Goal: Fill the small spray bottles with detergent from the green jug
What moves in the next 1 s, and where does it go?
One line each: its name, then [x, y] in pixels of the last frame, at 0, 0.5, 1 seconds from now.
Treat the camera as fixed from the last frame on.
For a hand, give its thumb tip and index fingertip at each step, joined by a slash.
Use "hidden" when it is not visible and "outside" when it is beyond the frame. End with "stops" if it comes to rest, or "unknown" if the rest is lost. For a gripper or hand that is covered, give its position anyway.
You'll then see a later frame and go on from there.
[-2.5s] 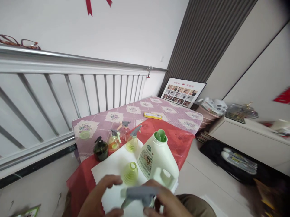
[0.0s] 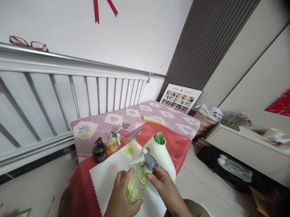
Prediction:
ribbed yellow spray bottle: [137, 184] [137, 192] hidden
gray trigger spray head: [149, 162] [151, 168] [147, 173]
left hand: [135, 200]/[132, 168] [134, 211]/[135, 173] unknown
right hand: [146, 173]/[144, 170] [151, 181]/[144, 173] [144, 184]/[139, 172]

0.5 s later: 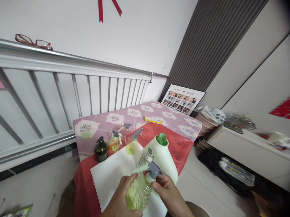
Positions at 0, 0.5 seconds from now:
gray trigger spray head: [153, 169] [149, 174]
right hand: [153, 183]/[146, 174] [146, 185]/[141, 173]

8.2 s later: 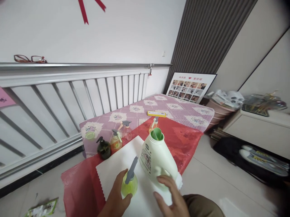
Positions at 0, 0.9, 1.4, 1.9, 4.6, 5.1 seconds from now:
yellow-green spray bottle: [129, 186] [131, 191] [132, 193] [133, 189] hidden [135, 166]
gray trigger spray head: [131, 171] [135, 177] [134, 179] [135, 182] [110, 169] [110, 169]
left hand: [128, 196]/[126, 171] [132, 192]/[126, 177] stops
right hand: [157, 191]/[159, 179] [133, 184]/[134, 172] [135, 183]/[139, 168] [134, 183]/[139, 167] unknown

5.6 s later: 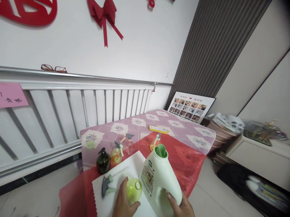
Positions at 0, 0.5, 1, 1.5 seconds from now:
green detergent jug: [161, 181] [173, 179] [178, 190] [176, 193]
right hand: [167, 190]/[168, 187] [184, 183]/[184, 179] [189, 193]/[185, 190] [180, 194]/[183, 193]

